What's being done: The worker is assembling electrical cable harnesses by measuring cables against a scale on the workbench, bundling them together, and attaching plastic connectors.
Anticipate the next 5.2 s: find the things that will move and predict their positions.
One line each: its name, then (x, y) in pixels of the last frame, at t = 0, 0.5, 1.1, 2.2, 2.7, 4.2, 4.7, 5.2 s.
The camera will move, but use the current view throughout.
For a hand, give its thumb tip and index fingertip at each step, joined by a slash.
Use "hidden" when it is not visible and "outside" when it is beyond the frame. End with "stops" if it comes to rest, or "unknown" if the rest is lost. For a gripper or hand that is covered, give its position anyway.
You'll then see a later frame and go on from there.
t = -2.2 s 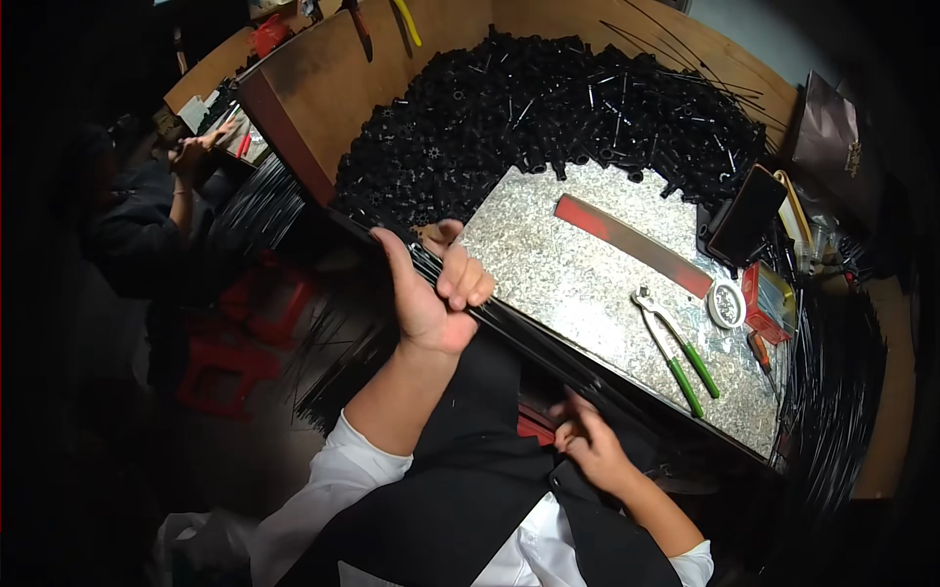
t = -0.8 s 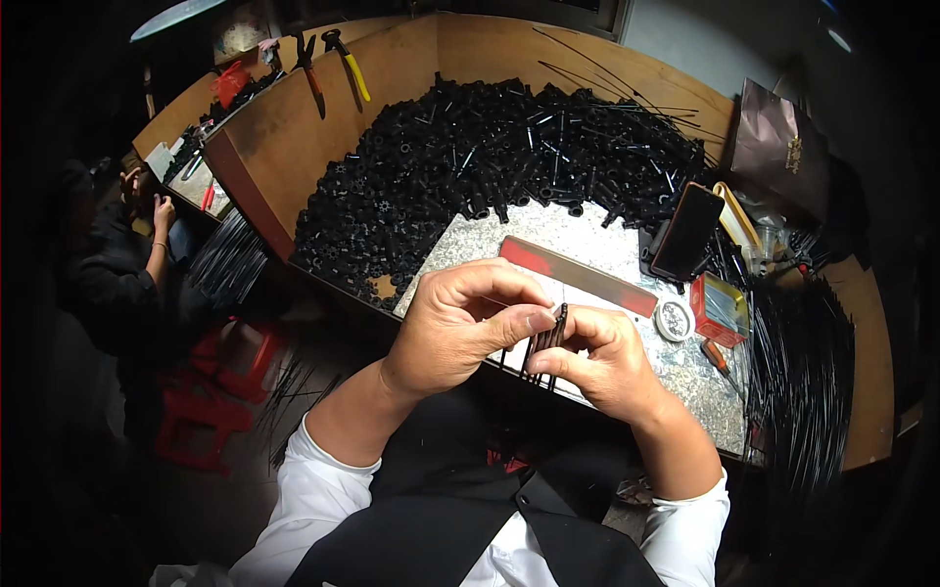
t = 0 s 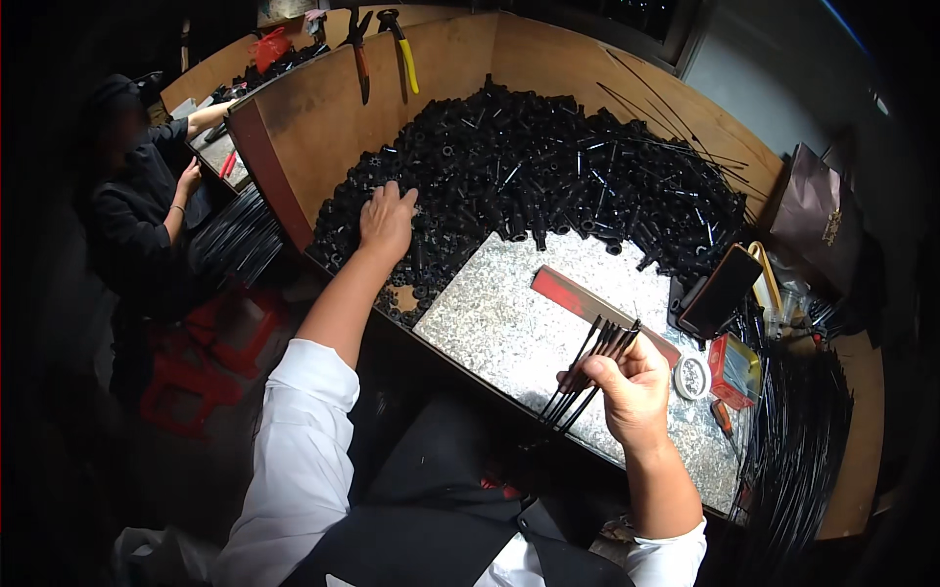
bundle of thin black rods: (585, 377) (613, 395) (654, 484) (704, 513) (726, 528) (737, 479) (687, 479) hidden
black plastic cylindrical connector: hidden (440, 206) (685, 418) (744, 465) (754, 481) (750, 445) (697, 440) (620, 435)
green-handled pincers: (648, 412) (648, 412) (648, 412) (648, 412) (648, 412) (648, 412) (625, 391) (620, 377)
left hand: (408, 207)/(409, 195) (438, 219)/(441, 202) (667, 435)/(698, 407) (728, 480)/(757, 448) (754, 498)/(781, 470) (753, 442)/(763, 426) (708, 434)/(708, 415) (641, 439)/(632, 435)
right hand: (590, 354)/(593, 346) (621, 370)/(620, 359) (662, 464)/(668, 462) (716, 484)/(680, 470) (745, 515)/(686, 504) (734, 487)/(749, 469) (723, 473)/(737, 470) (688, 475)/(708, 477)

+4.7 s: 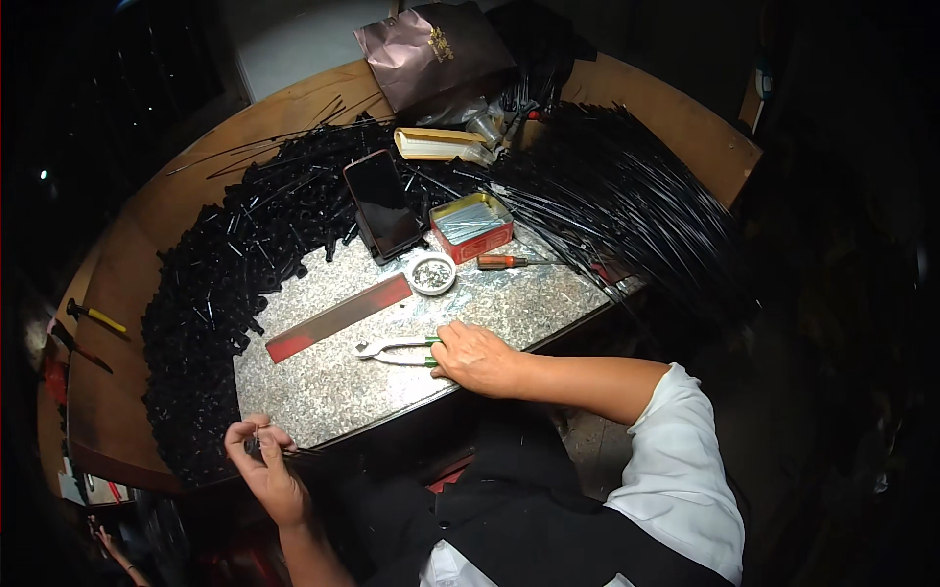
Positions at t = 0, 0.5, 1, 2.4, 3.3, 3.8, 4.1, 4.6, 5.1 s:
black plastic cylindrical connector: (254, 445) (258, 470) (251, 498) (270, 503) (272, 512) (270, 512) (268, 521) (263, 511) (270, 505)
green-handled pincers: (417, 352) (336, 386) (295, 446) (323, 474) (342, 490) (332, 488) (354, 520) (353, 503) (340, 484)
left hand: (259, 432)/(251, 420) (272, 459)/(267, 461) (281, 508)/(249, 476) (302, 507)/(284, 490) (300, 533)/(286, 493) (299, 534)/(288, 496) (295, 555)/(290, 514) (298, 539)/(283, 506) (301, 530)/(283, 489)
right hand: (437, 375)/(449, 356) (350, 437)/(367, 422) (294, 443)/(283, 428) (328, 471)/(330, 473) (364, 504)/(352, 491) (350, 504)/(325, 481) (360, 553)/(365, 535) (373, 540)/(356, 509) (359, 497)/(327, 485)

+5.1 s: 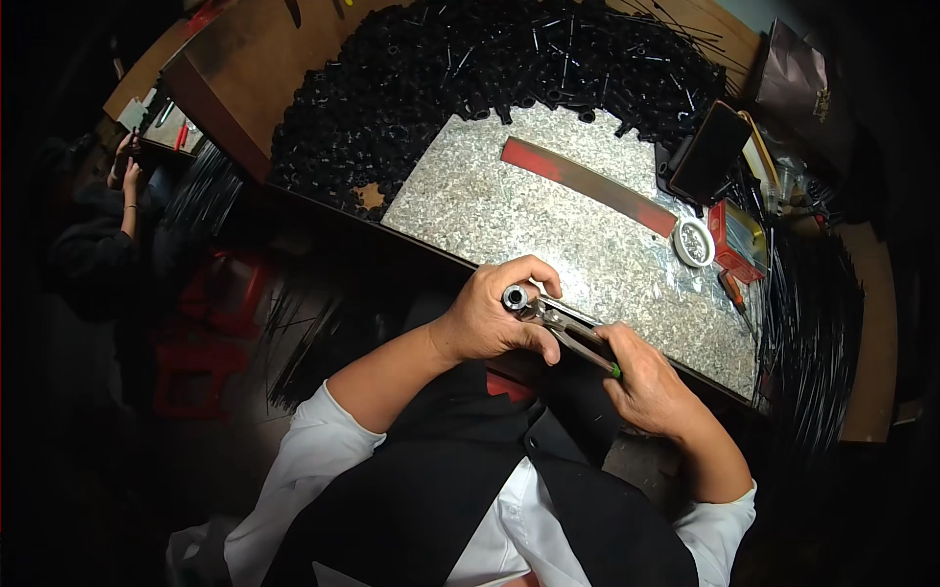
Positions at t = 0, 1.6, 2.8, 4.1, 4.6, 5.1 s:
black plastic cylindrical connector: (515, 298) (543, 287) (532, 294) (514, 292) (515, 300) (457, 273)
green-handled pincers: (580, 338) (672, 217) (639, 291) (622, 318) (614, 324) (568, 309)
left hand: (554, 373)/(550, 293) (598, 345)/(566, 257) (582, 348)/(554, 259) (565, 347)/(537, 255) (563, 365)/(542, 261) (506, 340)/(492, 234)
right hand: (611, 376)/(598, 336) (696, 240)/(698, 224) (571, 304)/(583, 289) (541, 305)/(556, 291) (524, 316)/(552, 292) (574, 344)/(567, 274)

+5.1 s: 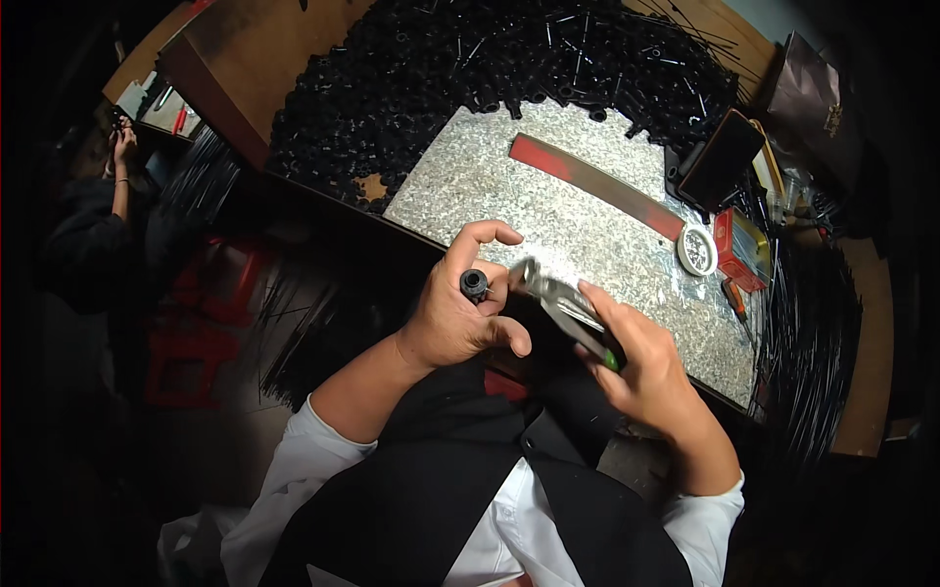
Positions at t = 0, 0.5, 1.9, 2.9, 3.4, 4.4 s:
black plastic cylindrical connector: (473, 283) (511, 300) (548, 297) hidden hidden hidden
green-handled pincers: (576, 316) (587, 335) (585, 344) (686, 291) stops
bundle of thin black hinged rods: hidden hidden hidden hidden (824, 347) (902, 298)
left hand: (526, 361)/(510, 239) (576, 360)/(544, 273) (605, 336)/(581, 274) (714, 130)/(630, 48) (511, 289)/(494, 253) unknown
right hand: (590, 360)/(589, 288) (622, 353)/(610, 303) (654, 375)/(640, 322) (820, 379)/(837, 359) (818, 379)/(825, 380) (895, 307)/(897, 323)

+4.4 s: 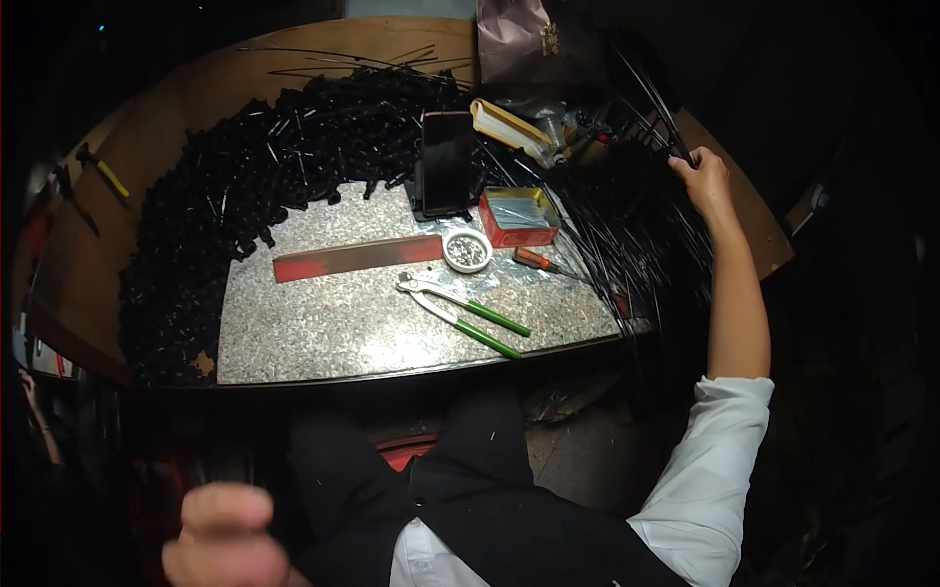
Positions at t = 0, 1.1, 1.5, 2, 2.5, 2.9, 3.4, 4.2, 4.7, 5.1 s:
bundle of thin black hinged rods: (676, 144) (216, 285) (282, 210) (334, 301) (340, 296) (365, 292) (359, 293) (338, 305) (326, 310) (325, 303)
left hand: outside (208, 233)/(209, 221) (289, 160)/(297, 132) (356, 399)/(351, 316) (365, 387)/(361, 320) (389, 376)/(382, 311) (385, 380)/(379, 314) (370, 387)/(357, 330) (353, 398)/(339, 325) (352, 388)/(342, 324)
right hand: (673, 159)/(690, 169) (334, 443)/(340, 403) (370, 368)/(367, 370) (380, 396)/(383, 386) (367, 389)/(383, 383) (404, 378)/(411, 373) (676, 179)/(666, 170) (522, 210)/(520, 206) (501, 217)/(504, 211) (459, 210)/(451, 202)

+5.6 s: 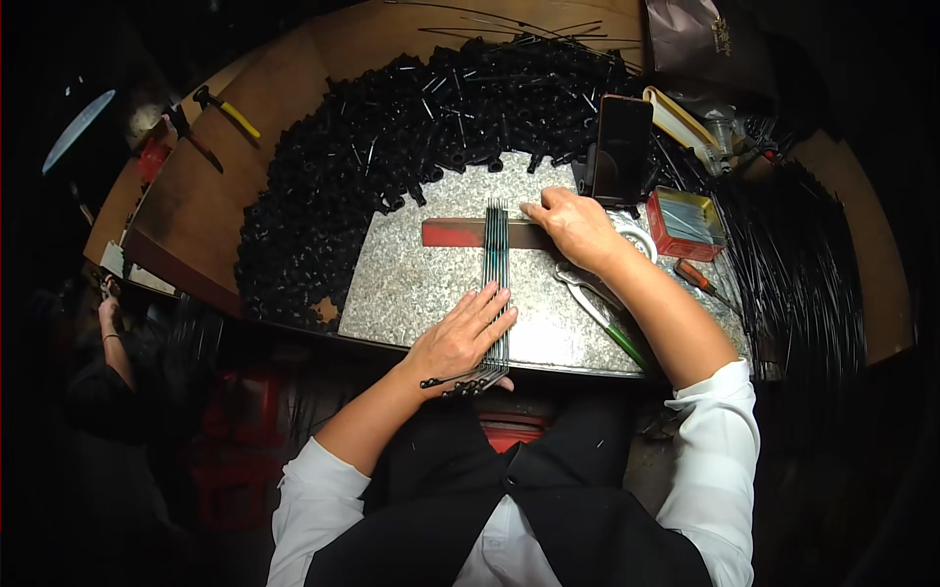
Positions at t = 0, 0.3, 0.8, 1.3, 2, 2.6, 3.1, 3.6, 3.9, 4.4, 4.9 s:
bundle of thin black hinged rods: (496, 286) (502, 276) (505, 273) (506, 271) (505, 269) (507, 268) (509, 266) (513, 265) (512, 264) (522, 267) (544, 260)
short thin silver wire: (517, 210) (526, 205) (529, 202) (536, 199) (520, 194) (530, 194) (540, 195) (540, 195) (540, 196) (550, 200) (547, 189)
right hand: (546, 219)/(536, 210) (553, 214)/(540, 204) (555, 210)/(550, 206) (565, 203)/(556, 198) (563, 204)/(532, 186) (563, 200)/(549, 191) (567, 202)/(566, 199) (564, 201)/(565, 199) (568, 202)/(566, 199) (576, 203)/(574, 203) (582, 197)/(555, 187)

